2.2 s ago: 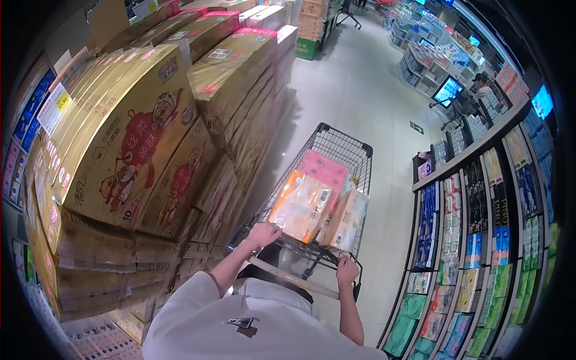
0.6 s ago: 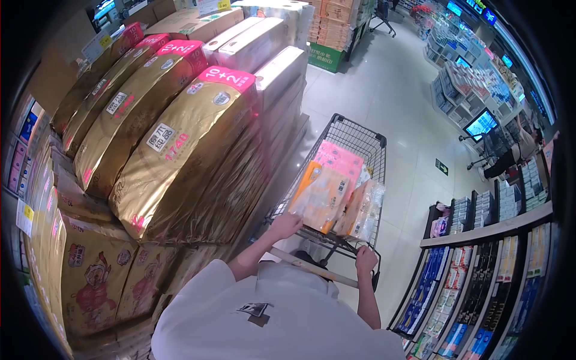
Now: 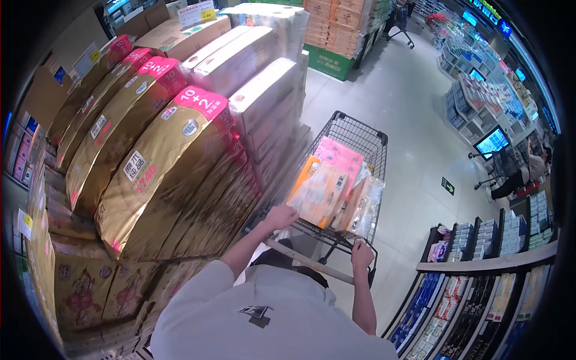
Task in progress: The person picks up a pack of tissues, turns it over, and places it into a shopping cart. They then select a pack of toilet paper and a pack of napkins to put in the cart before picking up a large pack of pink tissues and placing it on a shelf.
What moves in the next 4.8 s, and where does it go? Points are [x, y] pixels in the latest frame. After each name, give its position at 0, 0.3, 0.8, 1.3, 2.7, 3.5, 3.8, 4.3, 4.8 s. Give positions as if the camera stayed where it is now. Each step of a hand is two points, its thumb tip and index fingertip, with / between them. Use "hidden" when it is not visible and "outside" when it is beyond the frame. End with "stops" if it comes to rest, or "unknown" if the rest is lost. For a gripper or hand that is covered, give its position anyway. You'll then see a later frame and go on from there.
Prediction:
black wire shopping cart: [337, 184] [341, 163] [338, 133] [338, 118] [320, 78] stops
pink and gold tissue pack: [234, 55] [234, 55] [234, 55] [234, 55] [242, 58] [283, 80] [286, 91] [305, 93] [294, 107]
left hand: [297, 215]/[292, 217] [304, 194]/[299, 197] [312, 164]/[308, 169] [315, 147]/[311, 152] [256, 76]/[248, 74] [281, 93]/[279, 92] [291, 105]/[289, 102] [288, 90]/[286, 85] [276, 97]/[277, 97]
right hand: [358, 242]/[357, 247] [363, 223]/[363, 228] [368, 195]/[366, 201] [370, 178]/[367, 185] [228, 71]/[210, 59] [270, 111]/[267, 105] [295, 82]/[299, 74] [327, 61]/[329, 67] [318, 89]/[310, 97]

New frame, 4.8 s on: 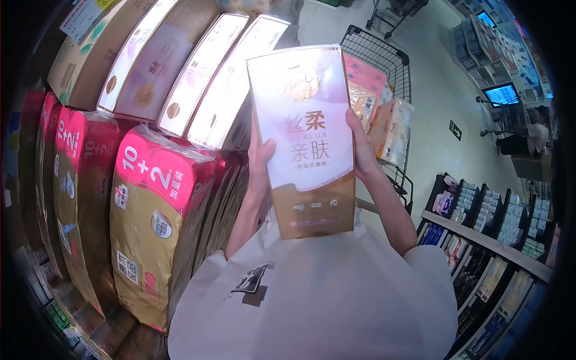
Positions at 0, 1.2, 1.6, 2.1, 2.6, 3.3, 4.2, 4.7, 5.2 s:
pink and gold tissue pack: [304, 142] [295, 145] [298, 147] [313, 148] [325, 153] [341, 132] [389, 102] [409, 109] [397, 110]
left hand: [273, 143]/[269, 113] [263, 130]/[291, 121] [264, 133]/[290, 123] [268, 142]/[296, 133] [281, 136]/[306, 141] [309, 136]/[294, 108] [369, 112]/[358, 82] [395, 118]/[382, 98] [385, 126]/[381, 122]
right hand: [347, 109]/[327, 108] [314, 204]/[321, 134] [318, 199]/[324, 133] [369, 167]/[356, 121] [382, 155]/[364, 128] [381, 156]/[368, 140] [389, 150]/[398, 132] [405, 152]/[422, 134] [373, 144]/[389, 129]

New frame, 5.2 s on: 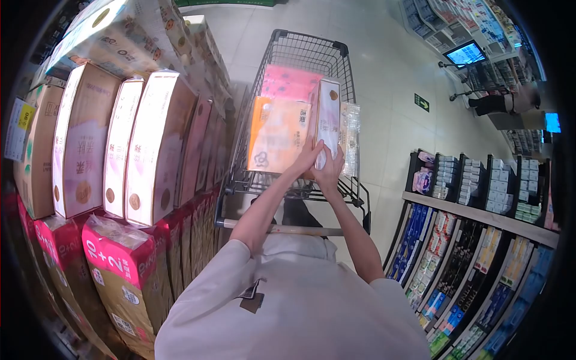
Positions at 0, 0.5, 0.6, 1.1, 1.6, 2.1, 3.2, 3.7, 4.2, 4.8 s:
black wire shopping cart: [301, 124] [301, 124] [301, 124] [293, 125] [290, 119] [310, 83] [314, 22] outside outside outside
left hand: [321, 140]/[318, 134] [314, 151]/[311, 142] [309, 159]/[309, 157] [255, 174]/[252, 179] [262, 164]/[255, 168] [273, 128]/[267, 133] [290, 59]/[286, 72] [287, 35]/[284, 44] [280, 18]/[279, 26] outside/[273, 6]
right hand: [310, 164]/[325, 144] [307, 175]/[321, 151] [313, 176]/[323, 158] [327, 179]/[326, 185] [329, 172]/[328, 177] [341, 139]/[342, 144] [348, 63]/[350, 69] [340, 30]/[341, 36] [327, 8]/[329, 13] outside

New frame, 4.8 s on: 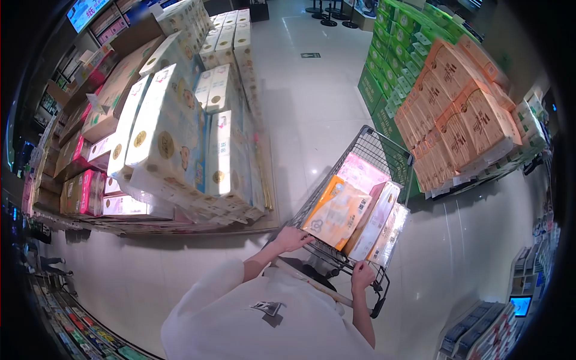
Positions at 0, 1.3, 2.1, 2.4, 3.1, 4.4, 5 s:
black wire shopping cart: [356, 207] [337, 122] [318, 86] [315, 73] [306, 58] [285, 39] [285, 39]
blue and white cartoon tissue pack: [243, 42] [243, 42] [243, 42] [243, 42] [243, 42] [244, 41] [258, 42]
left hand: [313, 240]/[303, 240] [314, 151]/[307, 158] [303, 107]/[297, 117] [300, 92]/[295, 101] [300, 77]/[293, 78] [253, 51]/[233, 56] [265, 59]/[254, 51]
right hand: [361, 261]/[359, 267] [364, 159]/[365, 166] [347, 113]/[347, 119] [341, 96]/[343, 101] [329, 73]/[332, 78] [262, 37]/[262, 42] [260, 30]/[262, 37]

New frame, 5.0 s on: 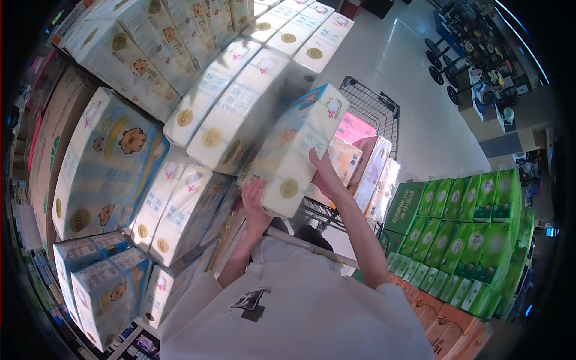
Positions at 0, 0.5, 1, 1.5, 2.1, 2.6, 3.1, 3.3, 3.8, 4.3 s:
blue and white cartoon tissue pack: [295, 151] [308, 155] [343, 168] [390, 157] [404, 168] [398, 209] [353, 190] [355, 184] [359, 206] [406, 170]
left hand: [278, 202]/[264, 188] [301, 204]/[310, 194] [330, 231]/[347, 227] [324, 209]/[312, 179] [359, 120]/[351, 66] [376, 198]/[407, 133] [376, 152]/[365, 113] [363, 153]/[359, 127] [335, 175]/[325, 118] [339, 177]/[318, 115]
right hand: [312, 147]/[313, 141] [333, 160]/[342, 153] [384, 201]/[380, 185] [372, 247]/[376, 215] [344, 251]/[347, 232] [321, 248]/[324, 233] [361, 220]/[350, 212] [366, 221]/[360, 209] [361, 234]/[363, 220] [377, 224]/[390, 198]

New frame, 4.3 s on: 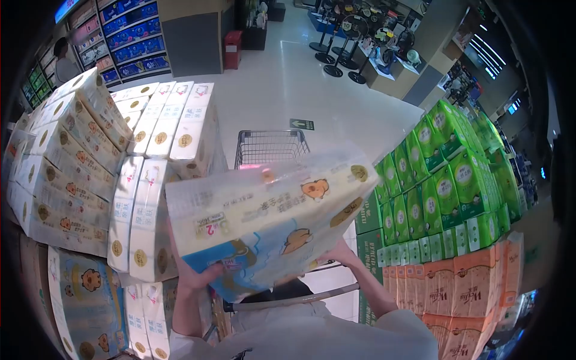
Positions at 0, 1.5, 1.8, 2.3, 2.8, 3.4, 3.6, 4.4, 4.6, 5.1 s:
black wire shopping cart: [274, 157] [274, 157] [274, 157] [274, 171] [290, 140] [295, 111] [289, 108] [248, 85] [243, 81] [230, 75]
blue and white cartoon tissue pack: [270, 220] [280, 145] [274, 131] stops
left hand: [218, 259]/[188, 211] [252, 170]/[243, 162] [254, 219]/[249, 210] [246, 242]/[245, 240] [245, 211]/[250, 205] [253, 167]/[254, 166] [250, 161]/[251, 159] [246, 138]/[245, 134] [242, 131]/[242, 130] [237, 119]/[235, 119]
right hand: [313, 258]/[315, 227] [300, 163]/[305, 152] [324, 189]/[325, 181] [314, 247]/[318, 239] [314, 213]/[321, 201] [312, 171]/[319, 161] [311, 167]/[315, 157] [298, 127]/[298, 117] [292, 118]/[291, 109] [279, 101]/[276, 94]

